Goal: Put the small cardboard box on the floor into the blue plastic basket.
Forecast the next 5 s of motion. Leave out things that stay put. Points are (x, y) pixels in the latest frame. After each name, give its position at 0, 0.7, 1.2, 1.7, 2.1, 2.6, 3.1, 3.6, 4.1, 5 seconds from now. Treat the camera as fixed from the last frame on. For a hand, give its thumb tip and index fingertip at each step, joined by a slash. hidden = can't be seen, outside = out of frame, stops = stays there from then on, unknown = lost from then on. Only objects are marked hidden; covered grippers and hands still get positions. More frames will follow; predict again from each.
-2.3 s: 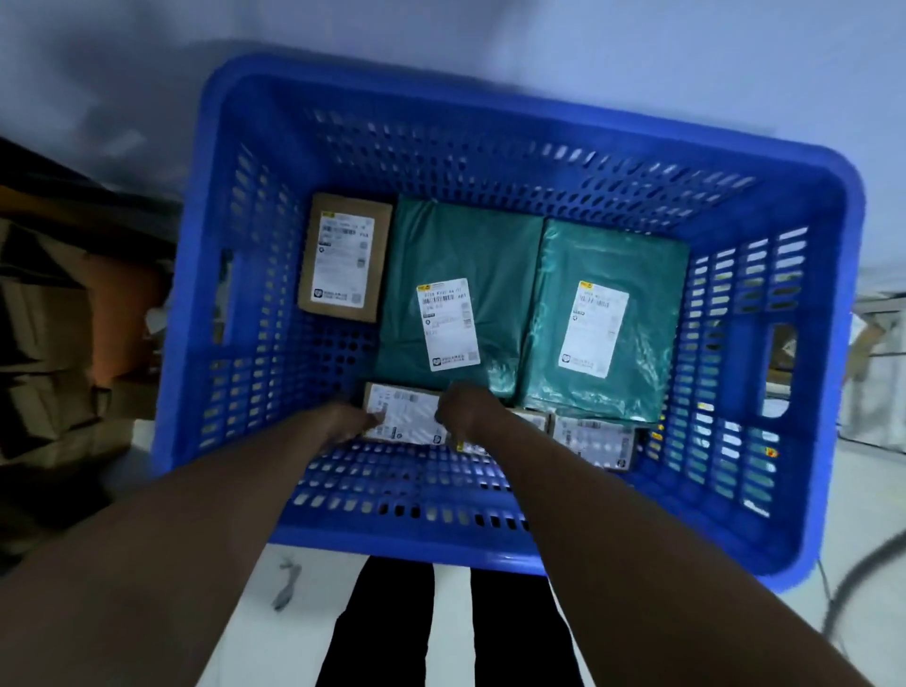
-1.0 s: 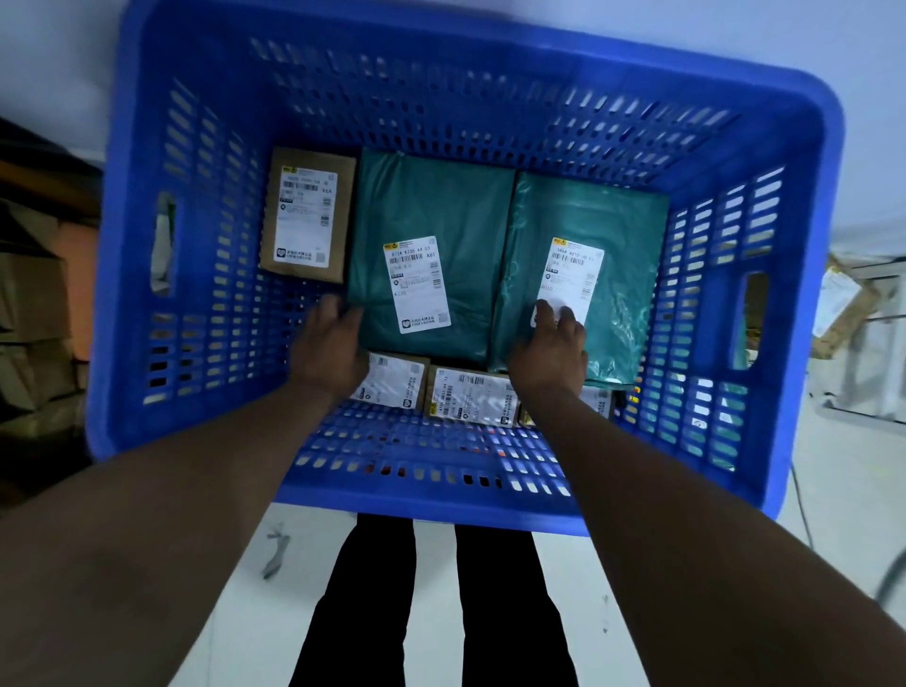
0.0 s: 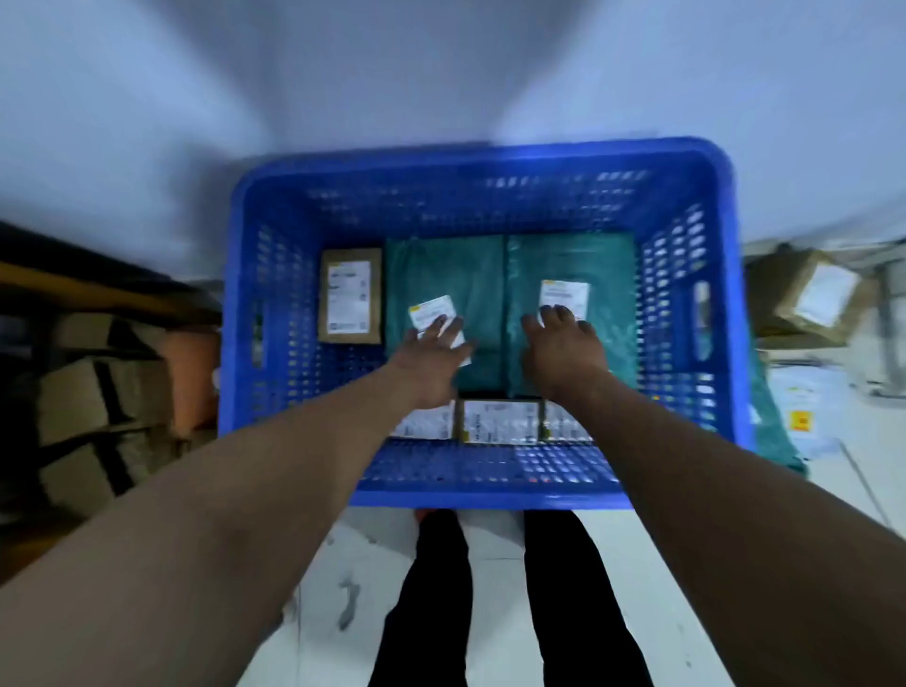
small cardboard box with yellow fragile sticker: hidden hidden hidden (734, 388) (685, 388) (654, 388) (719, 397) (788, 337) (804, 318) (589, 338)
left hand: (455, 383)/(473, 334) outside (791, 394)/(748, 374) (744, 418)/(721, 414) (684, 403)/(672, 404) (663, 406)/(628, 398) (712, 395)/(695, 385) (797, 344)/(772, 341) (831, 325)/(791, 308) (589, 352)/(572, 342)
right hand: (529, 353)/(530, 325) outside outside (872, 381)/(865, 391) (740, 397)/(731, 398) (664, 379)/(648, 386) (723, 396)/(712, 401) (798, 358)/(792, 346) (838, 322)/(808, 326) (628, 355)/(598, 340)

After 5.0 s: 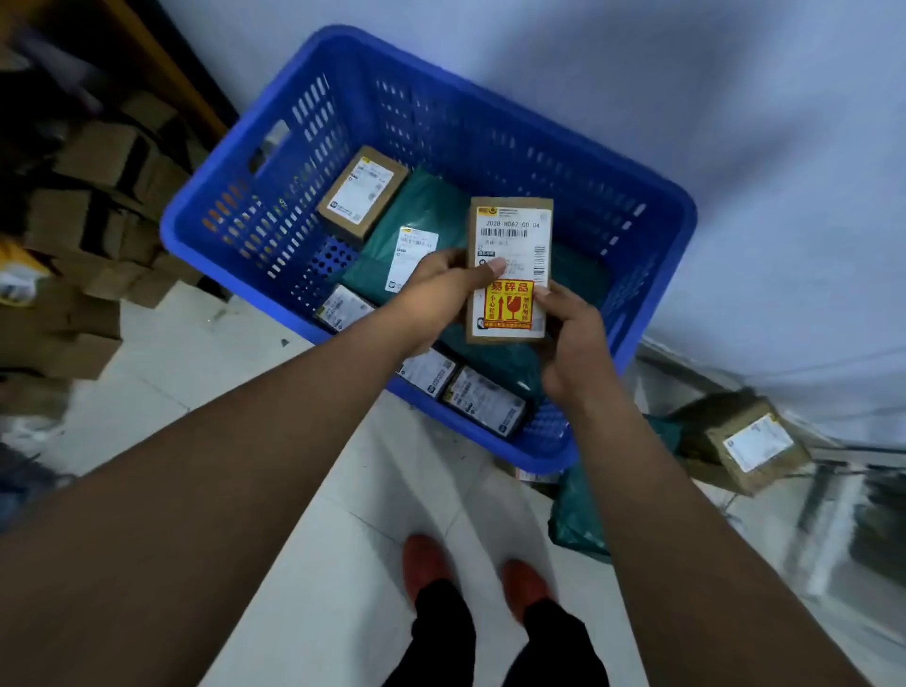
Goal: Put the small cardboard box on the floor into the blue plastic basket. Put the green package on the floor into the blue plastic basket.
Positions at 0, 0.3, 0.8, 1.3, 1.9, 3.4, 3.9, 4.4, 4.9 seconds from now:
small cardboard box with yellow fragile sticker: (510, 269) (453, 251) (321, 239) (306, 248) (310, 245) hidden hidden hidden hidden
left hand: (499, 270)/(495, 263) (450, 250)/(444, 232) (325, 242)/(324, 231) (303, 255)/(313, 246) (311, 252)/(313, 259) (464, 241)/(439, 244) (722, 434)/(705, 441) (746, 463)/(745, 472) (846, 504)/(842, 515)
right hand: (531, 296)/(517, 278) (476, 283)/(471, 276) (327, 264)/(323, 271) (323, 254)/(319, 277) (333, 266)/(341, 269) (497, 261)/(494, 274) (840, 533)/(820, 533) outside/(895, 571) outside

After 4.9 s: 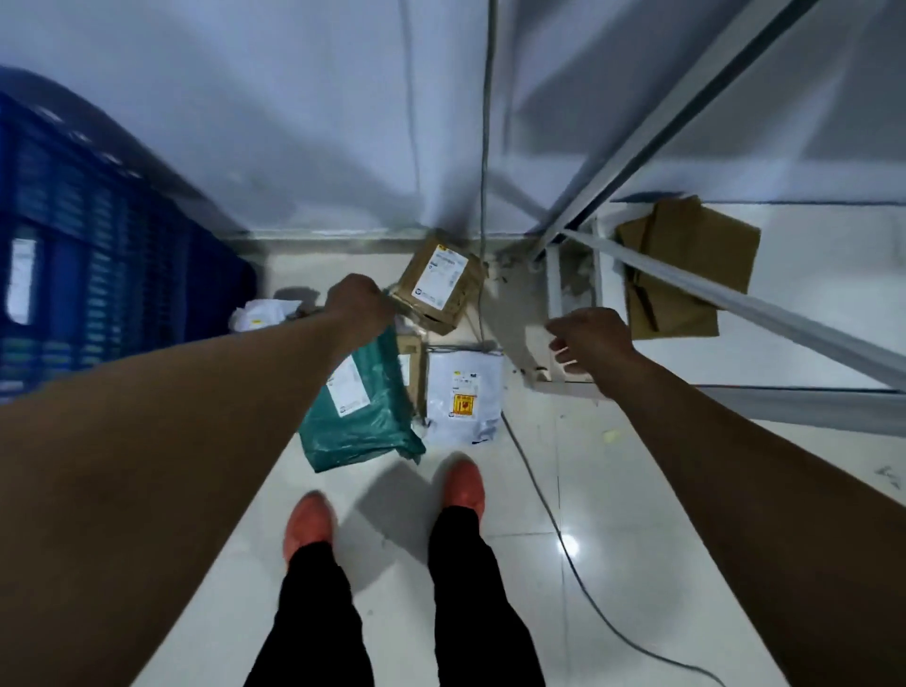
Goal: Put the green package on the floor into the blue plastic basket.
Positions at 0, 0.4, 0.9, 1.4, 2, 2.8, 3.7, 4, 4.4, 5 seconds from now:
green plastic package: (357, 397) (357, 397) (350, 384) (354, 381) (347, 385) outside outside outside outside outside
left hand: (388, 307)/(383, 320) (374, 379)/(367, 385) (334, 383)/(307, 379) (324, 365)/(305, 385) (284, 382)/(301, 395) outside outside outside outside outside
right hand: (545, 328)/(551, 338) (448, 393)/(450, 398) (391, 374)/(413, 372) (380, 342)/(372, 354) (381, 366)/(367, 373) outside outside outside outside outside

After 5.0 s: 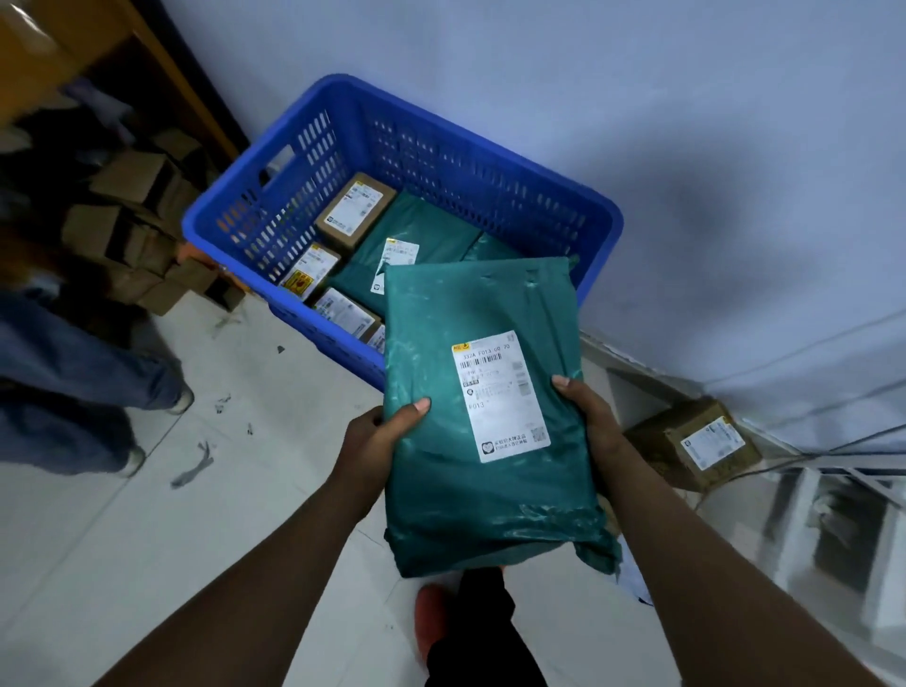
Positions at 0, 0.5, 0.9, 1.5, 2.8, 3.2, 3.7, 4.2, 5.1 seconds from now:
green plastic package: (488, 414) (453, 285) (437, 236) (476, 277) (364, 212) (356, 210) (357, 205) (358, 206) (404, 236)
left hand: (426, 405)/(428, 412) (394, 269)/(389, 285) (406, 210)/(397, 233) (449, 261)/(445, 268) (344, 196)/(340, 206) (332, 187)/(326, 182) (393, 218)/(380, 185) (397, 228)/(380, 184) (385, 247)/(356, 233)
right hand: (546, 382)/(527, 385) (520, 291)/(508, 295) (481, 259)/(474, 271) (512, 292)/(508, 302) (388, 235)/(406, 246) (370, 225)/(391, 242) (378, 231)/(398, 245) (355, 257)/(368, 266) (441, 268)/(437, 276)

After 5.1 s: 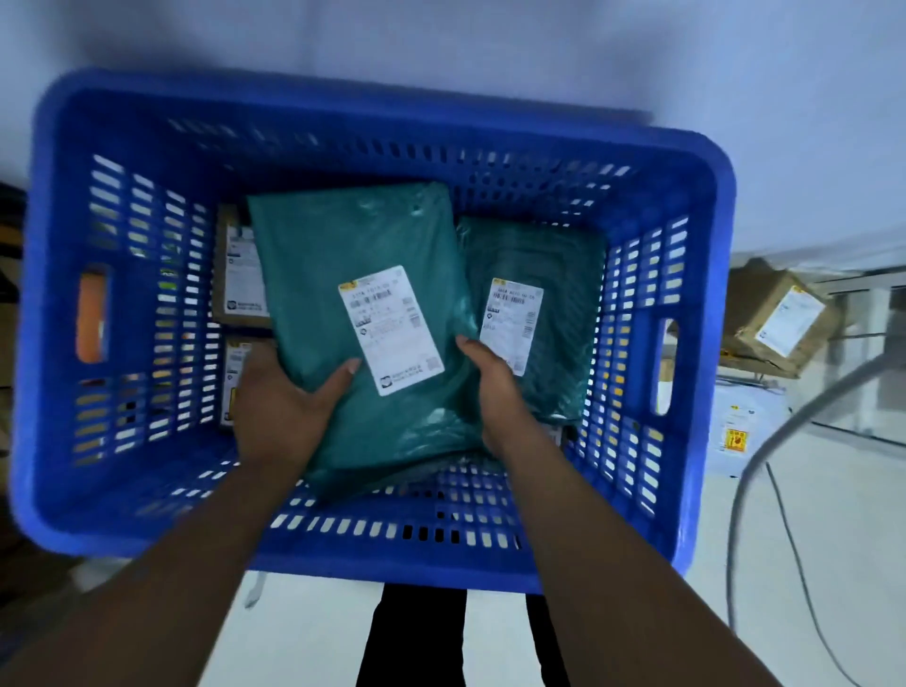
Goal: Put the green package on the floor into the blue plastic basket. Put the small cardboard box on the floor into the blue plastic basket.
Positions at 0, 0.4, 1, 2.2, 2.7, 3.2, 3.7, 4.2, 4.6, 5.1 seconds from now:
green plastic package: (375, 333) (505, 324) (543, 327) (541, 341) stops
small cardboard box with fragile sticker and handwriting: hidden hidden hidden hidden hidden (630, 430) (630, 430) (581, 393) (638, 402) (702, 420)
left hand: (356, 361)/(294, 349) (464, 358)/(417, 342) (498, 341)/(447, 309) (654, 319)/(611, 277) outside outside (691, 473)/(666, 455) (584, 409)/(558, 397) (641, 420)/(636, 401) (702, 428)/(672, 414)
right hand: (447, 340)/(441, 342) (571, 333)/(577, 362) (535, 347)/(582, 311) (675, 340)/(672, 307) outside outside (786, 481)/(769, 479) (599, 399)/(582, 400) (623, 393)/(609, 389) (708, 407)/(683, 393)

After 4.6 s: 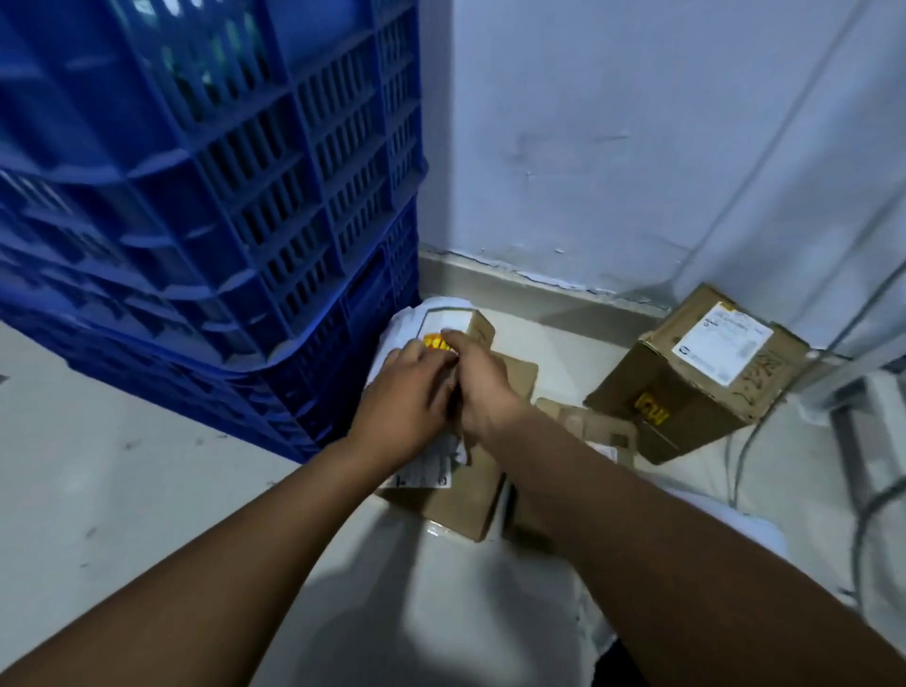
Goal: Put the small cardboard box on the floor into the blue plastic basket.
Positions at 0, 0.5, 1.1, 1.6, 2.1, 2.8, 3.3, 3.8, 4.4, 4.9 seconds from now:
small cardboard box with fragile sticker and handwriting: (450, 344) (487, 265) hidden hidden outside outside outside outside outside outside
left hand: (452, 379)/(453, 354) (487, 280)/(453, 279) unknown
right hand: (430, 329)/(427, 349) (514, 275)/(491, 279) unknown

